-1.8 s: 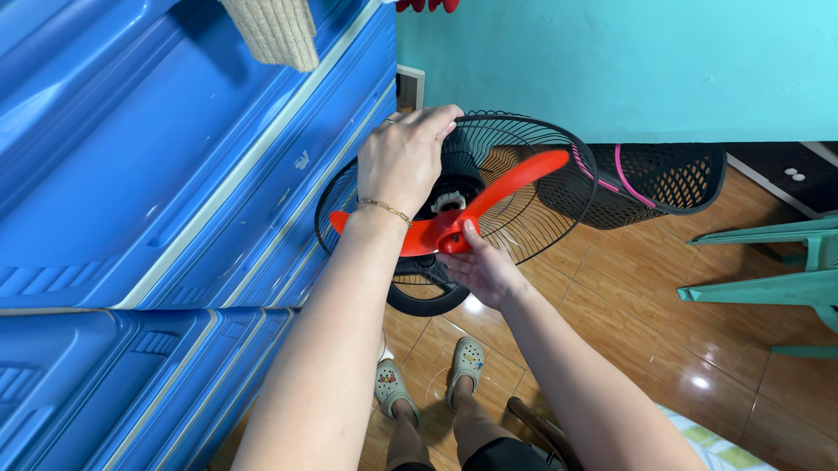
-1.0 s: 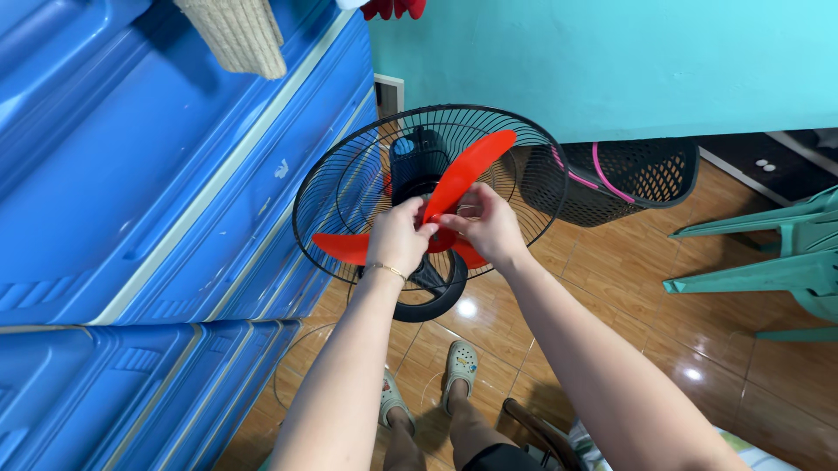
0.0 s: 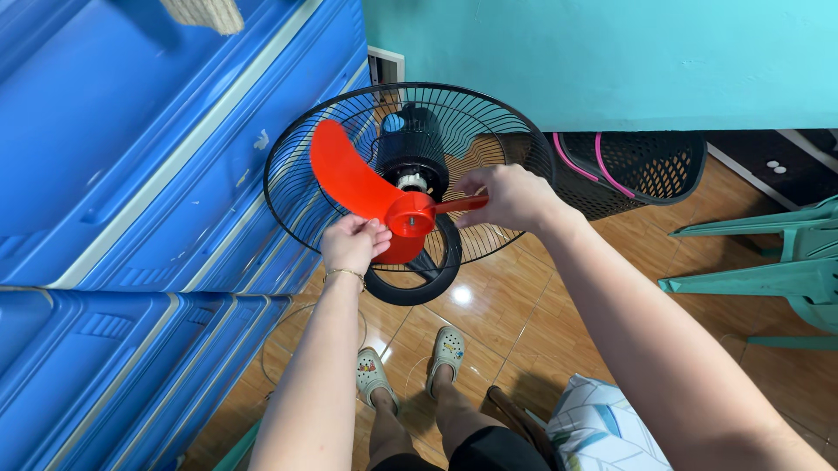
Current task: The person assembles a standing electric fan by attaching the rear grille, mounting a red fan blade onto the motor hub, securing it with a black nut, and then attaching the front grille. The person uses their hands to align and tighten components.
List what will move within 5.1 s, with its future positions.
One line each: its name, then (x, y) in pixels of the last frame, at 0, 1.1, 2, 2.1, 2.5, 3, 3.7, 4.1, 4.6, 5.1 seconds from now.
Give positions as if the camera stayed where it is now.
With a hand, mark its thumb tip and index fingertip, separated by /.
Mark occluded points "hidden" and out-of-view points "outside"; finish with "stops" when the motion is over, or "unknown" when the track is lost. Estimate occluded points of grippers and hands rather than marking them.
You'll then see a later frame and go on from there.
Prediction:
red three-blade fan propeller: (411, 215) (393, 217) (404, 220) stops
round black blade nut: hidden hidden outside outside outside outside outside (338, 343) (398, 298) (382, 320)
left hand: (376, 222)/(378, 219) (350, 223)/(318, 192) outside outside outside outside outside (339, 339)/(341, 323) (383, 294)/(393, 284) (368, 311)/(376, 301)
right hand: (458, 226)/(459, 189) (456, 224)/(438, 214) outside outside outside outside (192, 463)/(183, 456) (366, 312)/(356, 316) (427, 287)/(411, 281) (399, 318)/(392, 308)

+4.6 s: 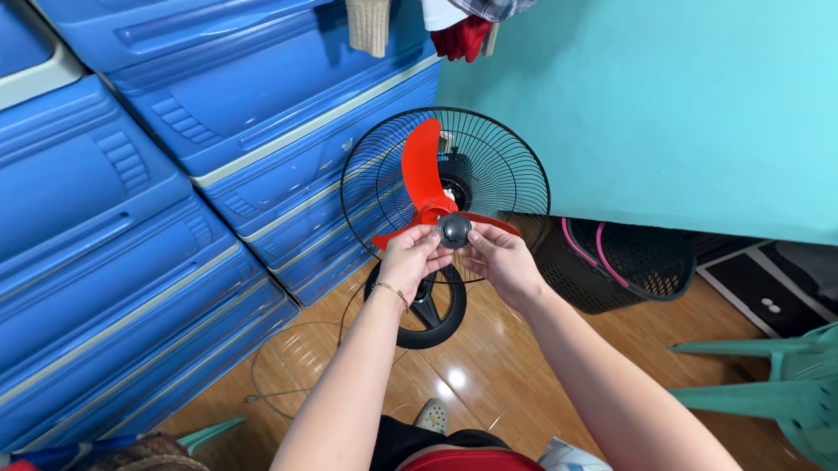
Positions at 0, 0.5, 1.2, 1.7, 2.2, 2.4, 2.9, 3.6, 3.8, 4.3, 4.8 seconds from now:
red three-blade fan propeller: (440, 213) (440, 213) (440, 213) (440, 213) (467, 190) (464, 190) (473, 188) stops
round black blade nut: (453, 230) (434, 250) (435, 204) (435, 207) (466, 190) (464, 184) (470, 176) stops
left hand: (438, 235)/(446, 233) (419, 254)/(425, 251) (423, 227)/(431, 205) (428, 209)/(434, 203) (439, 95)/(455, 63) (461, 104)/(476, 51) (455, 97)/(484, 53) (456, 98)/(483, 52) stops
right hand: (474, 234)/(462, 230) (445, 258)/(439, 254) (449, 229)/(447, 215) (449, 222)/(449, 214) (466, 204)/(478, 207) (461, 196)/(473, 202) (467, 190)/(478, 196) (472, 187)/(482, 194) (473, 187)/(481, 195) (474, 185)/(473, 196) (479, 184)/(468, 193)

